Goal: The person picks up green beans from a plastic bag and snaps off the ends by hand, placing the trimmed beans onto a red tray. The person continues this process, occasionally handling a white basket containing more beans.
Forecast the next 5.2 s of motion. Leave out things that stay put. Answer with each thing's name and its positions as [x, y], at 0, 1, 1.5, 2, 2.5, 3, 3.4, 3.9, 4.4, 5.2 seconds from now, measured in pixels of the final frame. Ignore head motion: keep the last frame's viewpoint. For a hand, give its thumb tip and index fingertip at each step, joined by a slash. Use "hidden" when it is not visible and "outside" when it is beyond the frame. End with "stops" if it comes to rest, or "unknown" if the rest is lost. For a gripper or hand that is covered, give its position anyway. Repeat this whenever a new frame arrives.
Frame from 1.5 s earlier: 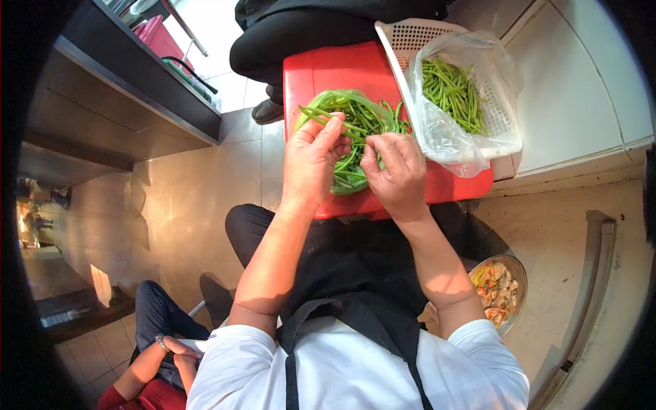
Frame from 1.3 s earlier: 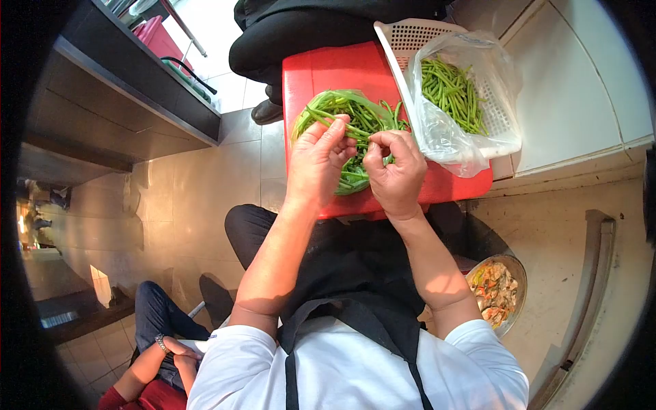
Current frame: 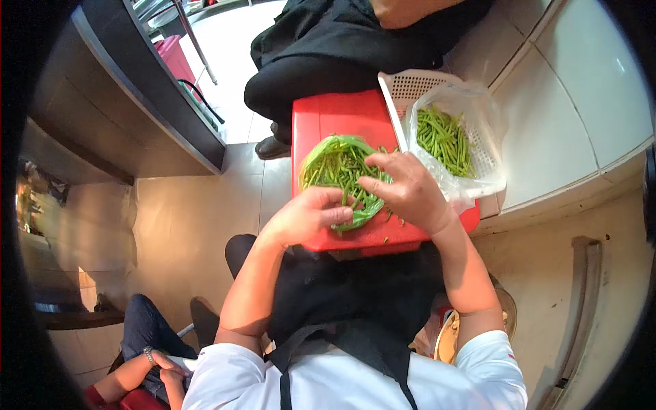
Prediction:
small bunch of green beans: [343, 205] [353, 212] [349, 196] [351, 209] [351, 215] [346, 193] [439, 112] hidden hidden hidden
left hand: [353, 213]/[359, 210] [358, 215]/[361, 216] [345, 203]/[345, 203] [342, 218]/[341, 213] [336, 226]/[338, 222] [351, 193]/[353, 191] [443, 120]/[433, 124] [362, 188]/[360, 178] [382, 197]/[379, 196] [329, 176]/[315, 154]
right hand: [377, 191]/[369, 182] [379, 184]/[380, 178] [382, 206]/[382, 192] [366, 209]/[366, 202] [375, 219]/[373, 214] [399, 208]/[399, 193] [383, 211]/[388, 202] [442, 221]/[410, 180] [440, 230]/[401, 185] [388, 214]/[393, 203]

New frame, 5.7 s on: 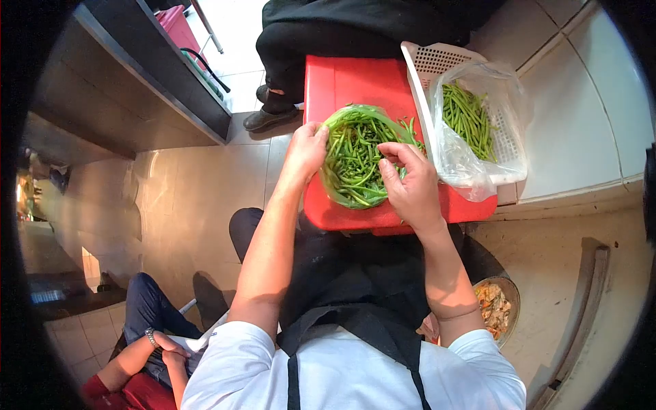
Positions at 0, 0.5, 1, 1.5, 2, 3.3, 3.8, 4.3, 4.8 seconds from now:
green bean: hidden hidden hidden hidden [359, 126] [350, 130] [370, 147] [366, 140] [356, 136]
left hand: [325, 127]/[326, 129] [353, 149]/[316, 108] [344, 142]/[318, 114] [341, 145]/[313, 110] [349, 131]/[341, 115] [345, 132]/[340, 127] [362, 153]/[368, 145] [367, 142]/[367, 140] [358, 137]/[351, 133]
right hand: [385, 162]/[383, 149] [381, 170]/[373, 159] [382, 165]/[376, 154] [364, 163]/[365, 152] [380, 139]/[383, 129] [376, 143]/[373, 145] [378, 154]/[386, 154] [380, 164]/[380, 161] [390, 185]/[398, 170]

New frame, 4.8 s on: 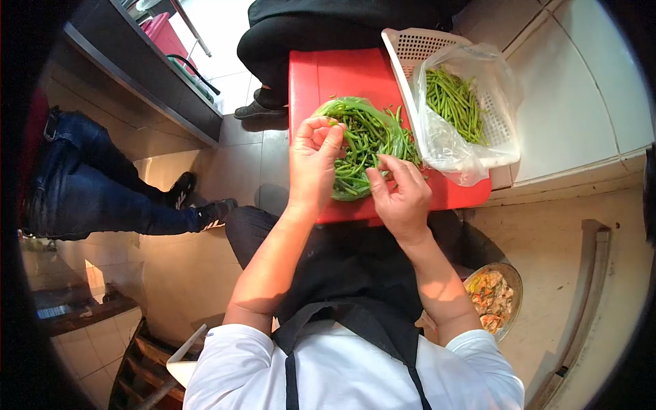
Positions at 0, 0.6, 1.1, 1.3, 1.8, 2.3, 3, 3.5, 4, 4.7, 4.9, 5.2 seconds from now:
green bean: [336, 126] [348, 142] [370, 183] [372, 189] hidden hidden hidden hidden hidden hidden hidden hidden
long curved green bean: hidden hidden hidden hidden hidden hidden hidden hidden [355, 145] [340, 143] [353, 132] [355, 160]
left hand: [337, 127]/[331, 124] [354, 142]/[345, 132] [373, 183]/[381, 170] [381, 188]/[382, 177] [448, 85]/[444, 70] [281, 145]/[274, 140] [314, 174]/[289, 149] [317, 162]/[295, 140] [302, 155]/[292, 141] [336, 139]/[333, 133] [312, 132]/[288, 115] [348, 165]/[355, 156]
right hand: [374, 173]/[381, 158] [368, 156]/[370, 153] [383, 189]/[387, 187] [411, 182]/[415, 176] [403, 183]/[405, 170] [378, 174]/[377, 163] [358, 143]/[363, 142] [352, 167]/[358, 161] [370, 155]/[370, 158] [365, 167]/[369, 160] [371, 163]/[374, 155] [365, 165]/[366, 157]

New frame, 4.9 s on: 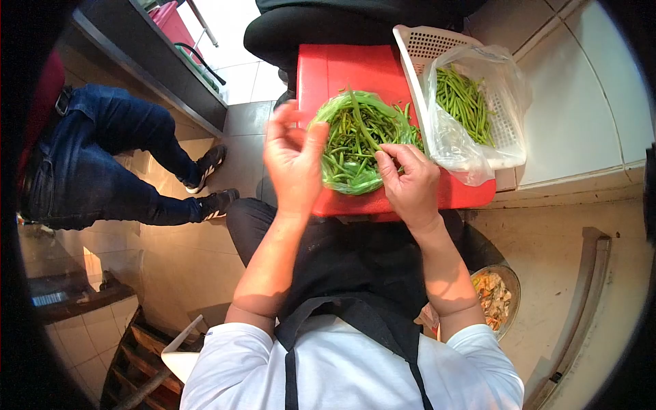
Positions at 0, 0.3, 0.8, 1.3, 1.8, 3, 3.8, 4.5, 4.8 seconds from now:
long curved green bean: [363, 125] [364, 154] [370, 168] [356, 171] [353, 143] [395, 197] [475, 100] hidden hidden
left hand: [322, 123]/[298, 105] [357, 158]/[364, 149] [354, 172]/[362, 166] [380, 161]/[378, 156] [330, 123]/[334, 120] [335, 141]/[332, 137] [291, 135]/[290, 133] [339, 108]/[321, 101] [322, 90]/[332, 86]
right hand: [379, 157]/[383, 150] [374, 159]/[375, 151] [376, 178]/[383, 180] [389, 184]/[388, 182] [386, 180]/[390, 170] [385, 192]/[388, 186] [481, 111]/[489, 105] [378, 102]/[377, 96] [361, 91]/[359, 92]

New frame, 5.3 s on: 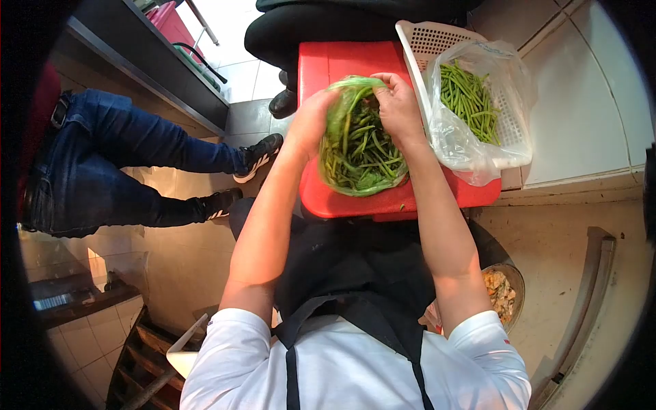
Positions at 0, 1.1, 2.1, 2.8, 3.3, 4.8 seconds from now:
green plastic bag of beans: [362, 136] [356, 143] [348, 145] [348, 145] [349, 146] [344, 143]
green bean: hidden hidden hidden [369, 113] [349, 108] [345, 131]
left hand: [338, 92]/[350, 91] [326, 93]/[342, 94] [301, 111]/[320, 104] [308, 111]/[324, 106] [306, 111]/[325, 109] [344, 134]/[360, 129]
right hand: [372, 81]/[366, 79] [352, 130]/[354, 106] [391, 86]/[394, 82] [369, 118]/[371, 113] [370, 106]/[370, 105] [368, 145]/[370, 160]

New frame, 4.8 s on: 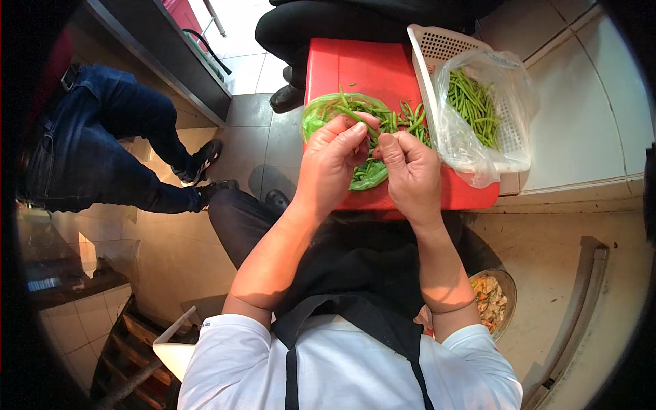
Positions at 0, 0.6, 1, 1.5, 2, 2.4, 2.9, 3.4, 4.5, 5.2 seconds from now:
green bean: [359, 121] [368, 137] [367, 139] [355, 142] [373, 168] [388, 177] [448, 91] hidden hidden hidden
green bean: hidden hidden hidden hidden hidden hidden hidden hidden [386, 130] [380, 144]
left hand: [358, 123]/[374, 121] [367, 134]/[377, 136] [364, 136]/[374, 134] [359, 146]/[363, 140] [366, 177]/[365, 170] [383, 180]/[382, 173] [456, 92]/[447, 84] [340, 83]/[330, 76] [375, 145]/[377, 143] [370, 150]/[369, 142]
right hand: [380, 136]/[380, 152] [385, 159]/[385, 155] [389, 158]/[388, 153] [403, 161]/[407, 143] [395, 174]/[391, 168] [399, 170]/[393, 170] [414, 161]/[417, 152] [407, 159]/[409, 148] [389, 130]/[387, 124] [388, 149]/[391, 142]

